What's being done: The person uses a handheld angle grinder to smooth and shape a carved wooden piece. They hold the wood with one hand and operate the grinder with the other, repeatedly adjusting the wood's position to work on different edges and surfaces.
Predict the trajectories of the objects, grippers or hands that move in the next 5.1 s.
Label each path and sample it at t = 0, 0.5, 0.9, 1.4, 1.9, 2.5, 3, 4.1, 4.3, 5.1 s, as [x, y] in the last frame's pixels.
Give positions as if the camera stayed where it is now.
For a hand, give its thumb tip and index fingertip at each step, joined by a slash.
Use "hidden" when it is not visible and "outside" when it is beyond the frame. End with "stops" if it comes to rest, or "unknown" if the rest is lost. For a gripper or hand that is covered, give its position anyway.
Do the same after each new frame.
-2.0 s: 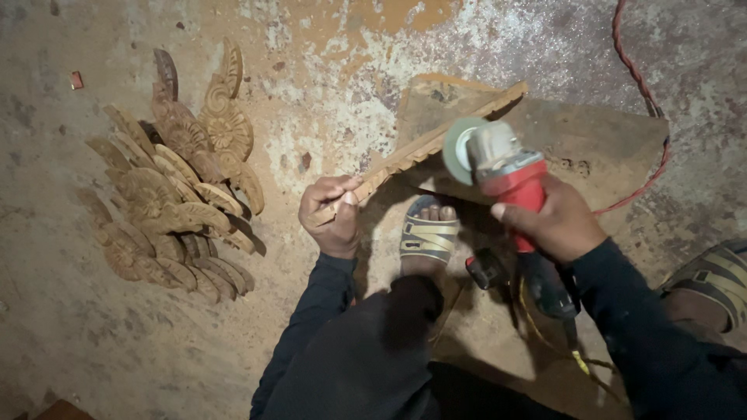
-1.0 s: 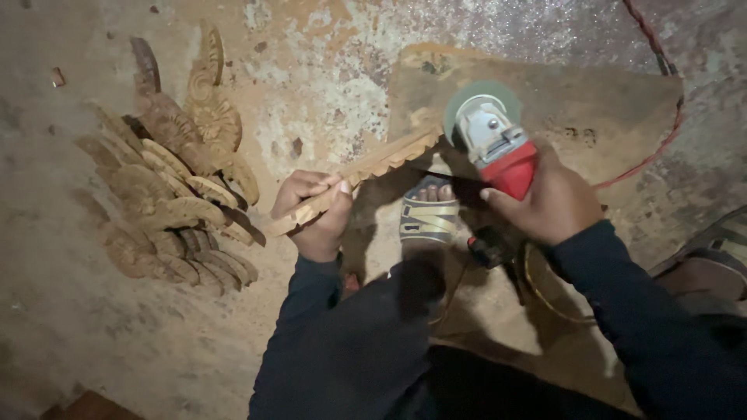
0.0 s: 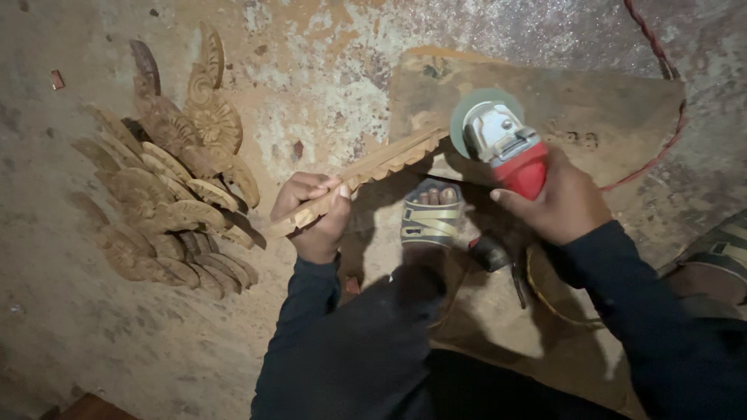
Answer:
red angle grinder: [518, 167] [552, 158] [561, 156] [486, 187] [508, 181] [562, 159] [528, 175] [527, 179] [545, 166] [506, 182]
carved wooden piece: [379, 165] [378, 165] [364, 179] [352, 185] [351, 186] [353, 179] [356, 183] [361, 177] [358, 177] [364, 175]
left hand: [339, 186]/[323, 193] [333, 185]/[316, 191] [305, 195]/[290, 205] [312, 195]/[295, 205] [312, 195]/[295, 205] [291, 202]/[281, 206] [290, 209]/[284, 211] [285, 206]/[281, 207] [287, 207]/[285, 207] [286, 203]/[287, 205]
right hand: [502, 197]/[538, 150] [535, 176]/[547, 154] [535, 180]/[564, 152] [474, 217]/[506, 164] [490, 208]/[519, 166] [539, 178]/[562, 157] [501, 203]/[533, 157] [510, 195]/[521, 171] [527, 186]/[534, 169] [493, 213]/[511, 176]

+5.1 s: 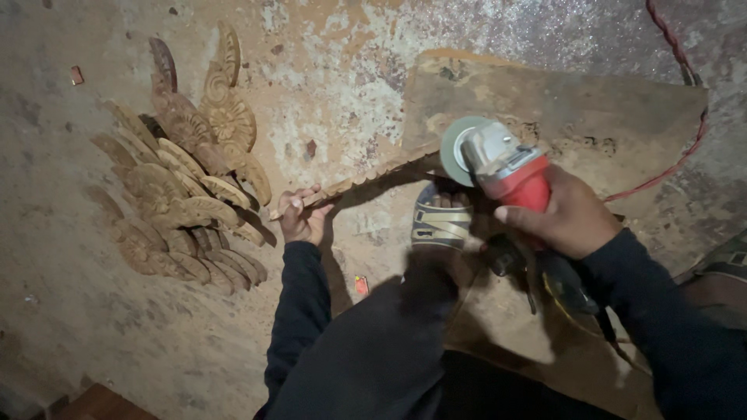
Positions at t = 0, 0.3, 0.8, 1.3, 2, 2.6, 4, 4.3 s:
red angle grinder: [518, 186] [535, 187] [526, 184] [552, 172] [505, 192] [571, 166] [580, 160] [587, 158]
carved wooden piece: [373, 175] [373, 175] [376, 176] [373, 179] [368, 179] [374, 171] [378, 131] [381, 127]
left hand: [295, 201]/[296, 203] [295, 201]/[296, 199] [297, 201]/[299, 196] [298, 201]/[297, 200] [298, 201]/[296, 202] [297, 196]/[297, 198] [308, 186]/[315, 185] [310, 178]/[321, 181]
right hand: [505, 216]/[524, 179] [522, 198]/[524, 186] [515, 204]/[519, 178] [537, 193]/[544, 176] [495, 224]/[525, 170] [554, 186]/[569, 170] [560, 177]/[579, 163] [566, 177]/[579, 161]

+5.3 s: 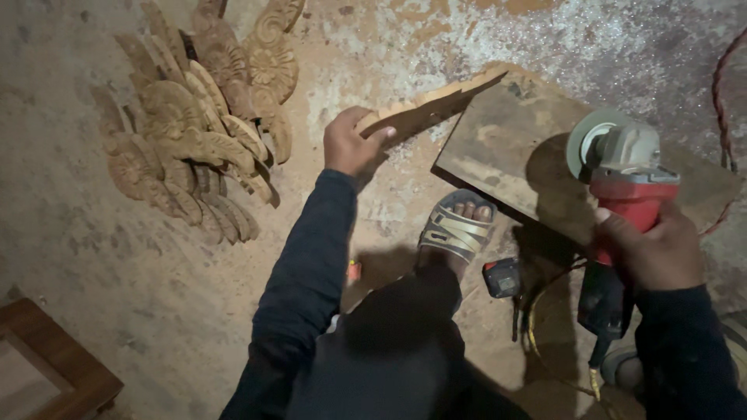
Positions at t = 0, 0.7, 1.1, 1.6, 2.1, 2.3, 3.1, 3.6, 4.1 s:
red angle grinder: [630, 204] [592, 202] [574, 200] [558, 194] [553, 190] [554, 193] [607, 196] [563, 191] [556, 189]
carved wooden piece: [428, 107] [467, 156] [460, 155] [448, 159] [449, 160] [449, 160] [460, 157] [452, 162] [449, 163]
left hand: [390, 131]/[372, 118] [419, 163]/[406, 156] [417, 168]/[401, 161] [410, 173]/[401, 164] [412, 176]/[400, 167] [412, 175]/[401, 165] [411, 175]/[399, 167] [411, 178]/[399, 169] [407, 183]/[398, 170]
right hand: [603, 217]/[626, 203] [562, 222]/[613, 185] [551, 224]/[603, 184] [539, 220]/[586, 173] [535, 218]/[580, 172] [536, 220]/[582, 174] [584, 224]/[649, 181] [540, 218]/[588, 179] [533, 216]/[583, 171]

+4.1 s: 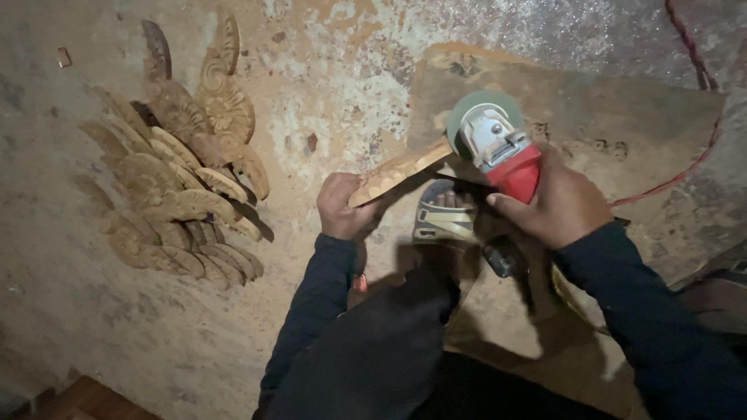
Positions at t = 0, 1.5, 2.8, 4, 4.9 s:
red angle grinder: [514, 169] [521, 200] [519, 198] [499, 205] [538, 184]
carved wooden piece: [411, 166] [394, 175] [400, 179] [399, 182] [405, 174]
left hand: [376, 194]/[362, 185] [396, 191]/[375, 180] [399, 197]/[382, 186] [401, 199]/[381, 188] [396, 192]/[375, 189]
right hand: [497, 202]/[537, 145] [502, 228]/[544, 167] [494, 226]/[530, 171] [487, 239]/[527, 166] [511, 209]/[536, 177]

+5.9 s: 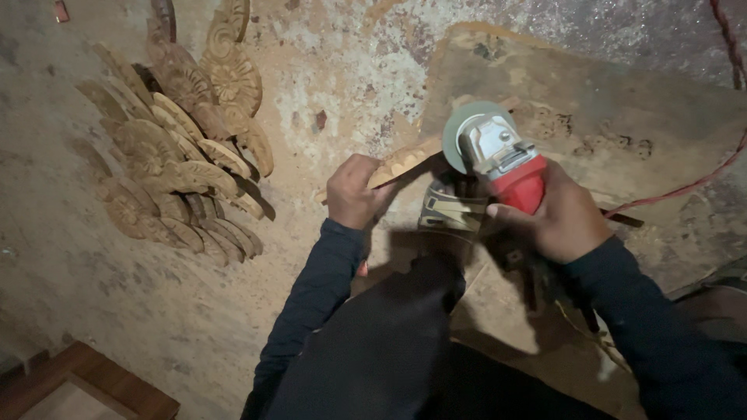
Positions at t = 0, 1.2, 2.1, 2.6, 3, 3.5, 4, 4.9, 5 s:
red angle grinder: [517, 182] [503, 186] [542, 171] [529, 181] [498, 192] [525, 178] [559, 164] [622, 140] [621, 137]
carved wooden piece: [414, 155] [408, 160] [414, 156] [409, 156] [407, 157] [408, 156] [403, 156] [395, 112] [399, 110]
left hand: [396, 177]/[378, 166] [397, 176]/[379, 168] [395, 180]/[377, 170] [396, 174]/[377, 167] [401, 175]/[377, 167] [397, 174]/[378, 166] [394, 174]/[377, 166] [383, 114]/[369, 108] [396, 112]/[376, 109]
right hand: [494, 211]/[529, 163] [481, 219]/[516, 169] [521, 201]/[568, 146] [507, 211]/[545, 156] [483, 224]/[519, 159] [504, 209]/[544, 150] [533, 194]/[579, 146] [585, 153]/[609, 131] [586, 153]/[610, 130]

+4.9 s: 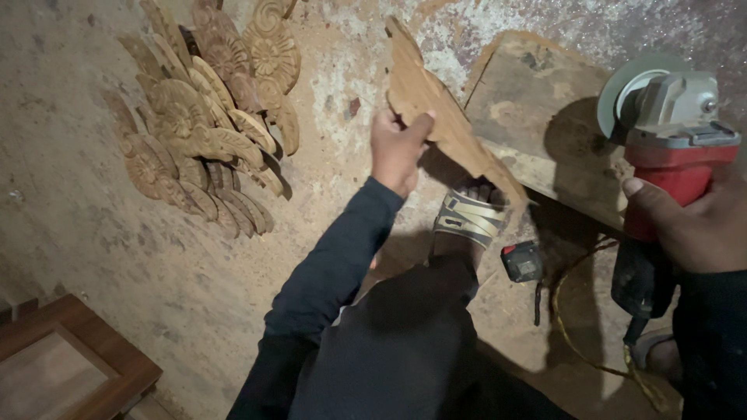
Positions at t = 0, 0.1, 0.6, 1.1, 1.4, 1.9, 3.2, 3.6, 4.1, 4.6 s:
red angle grinder: [671, 175] [671, 172] [691, 178] [706, 172] [703, 170] [683, 173] [709, 221] [683, 215] [672, 217] [686, 211]
carved wooden piece: [444, 114] [449, 113] [458, 115] [494, 98] [497, 106] [498, 107] [553, 90] [566, 102] [562, 99] [560, 96]
left hand: [432, 114]/[418, 106] [446, 114]/[424, 108] [464, 126]/[415, 40] [437, 87]/[430, 64] [463, 99]/[460, 93] [448, 161]/[442, 163] [506, 129]/[508, 119] [519, 135]/[520, 135] [516, 136]/[517, 136] [511, 134]/[513, 132]
right hand: [632, 183]/[659, 165] [632, 183]/[660, 164] [650, 184]/[670, 166] [667, 180]/[684, 165] [664, 182]/[685, 158] [644, 187]/[670, 167] [644, 243]/outside [628, 243]/[732, 188] [617, 245]/[738, 172] [628, 243]/[709, 204]

